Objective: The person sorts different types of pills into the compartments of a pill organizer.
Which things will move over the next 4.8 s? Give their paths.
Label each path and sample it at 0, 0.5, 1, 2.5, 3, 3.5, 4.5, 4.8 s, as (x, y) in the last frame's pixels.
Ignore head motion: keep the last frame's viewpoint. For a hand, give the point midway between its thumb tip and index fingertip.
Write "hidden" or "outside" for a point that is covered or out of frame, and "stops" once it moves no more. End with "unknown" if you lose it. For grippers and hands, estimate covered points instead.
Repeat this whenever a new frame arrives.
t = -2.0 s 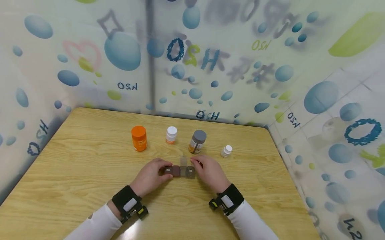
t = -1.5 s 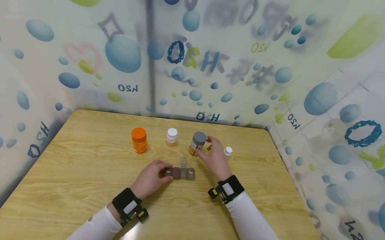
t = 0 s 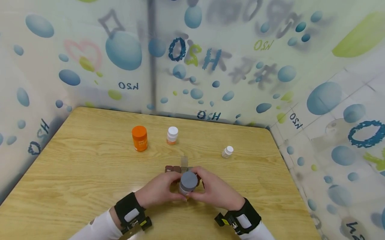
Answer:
grey bottle cap with orange inside: (189, 180) (187, 182) (188, 181) (187, 182) (187, 182) (187, 182) (220, 174) (220, 177)
right hand: (192, 185) (186, 186) (187, 184) (186, 184) (187, 183) (187, 182) (222, 177) (223, 178)

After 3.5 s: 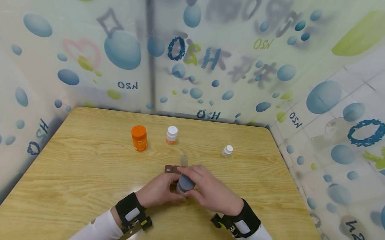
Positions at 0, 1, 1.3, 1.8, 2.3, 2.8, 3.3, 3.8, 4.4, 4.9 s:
grey pill bottle with yellow label: (183, 189) (186, 188) (187, 191) (187, 187) (191, 182) (200, 166) (196, 169) (193, 168) stops
grey bottle cap with orange inside: (186, 182) (219, 174) stops
left hand: (191, 191) (192, 192) (193, 192) (192, 190) (178, 165) (178, 170) stops
right hand: (187, 182) (222, 176) (223, 177) (194, 190) (195, 183) (203, 167) (199, 168) stops

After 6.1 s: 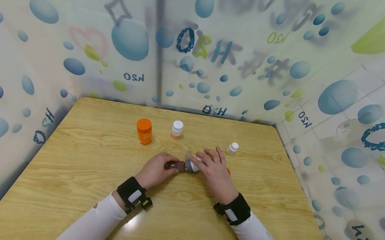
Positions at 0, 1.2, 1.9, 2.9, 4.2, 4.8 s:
grey pill bottle with yellow label: (196, 165) (199, 165) (202, 165) (200, 172) (188, 187) (188, 185)
grey bottle cap with orange inside: (229, 171) hidden hidden hidden (225, 174) (213, 175)
left hand: (183, 166) (183, 166) (183, 166) (182, 164) (190, 167) (195, 189)
right hand: (201, 163) (201, 167) (204, 167) (203, 174) (227, 174) (214, 175)

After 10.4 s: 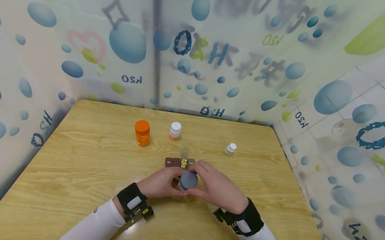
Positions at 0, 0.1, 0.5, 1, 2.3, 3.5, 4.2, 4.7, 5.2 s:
grey pill bottle with yellow label: (185, 186) (185, 186) (185, 186) (185, 186) (185, 187) (185, 186) (185, 186) (184, 186) (199, 166)
grey bottle cap with orange inside: (189, 180) (189, 180) (189, 180) (189, 180) (188, 181) (188, 180) (188, 180) (187, 181) (207, 158)
left hand: (193, 188) (193, 188) (193, 188) (193, 188) (194, 186) (193, 188) (193, 187) (193, 186) (192, 175)
right hand: (192, 183) (192, 183) (191, 182) (191, 181) (190, 182) (191, 181) (190, 182) (187, 183) (208, 158)

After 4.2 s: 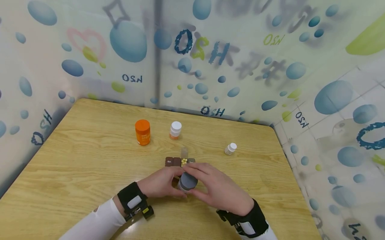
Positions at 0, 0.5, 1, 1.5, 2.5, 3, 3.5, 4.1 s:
grey pill bottle with yellow label: (185, 186) (185, 185) (200, 165) (218, 146) stops
grey bottle cap with orange inside: (189, 180) (188, 180) (208, 158) (222, 138) stops
left hand: (194, 187) (194, 185) (193, 174) (189, 165) (177, 163) stops
right hand: (191, 181) (187, 182) (208, 158) (224, 137) (192, 154) (189, 163) (185, 165) (182, 165)

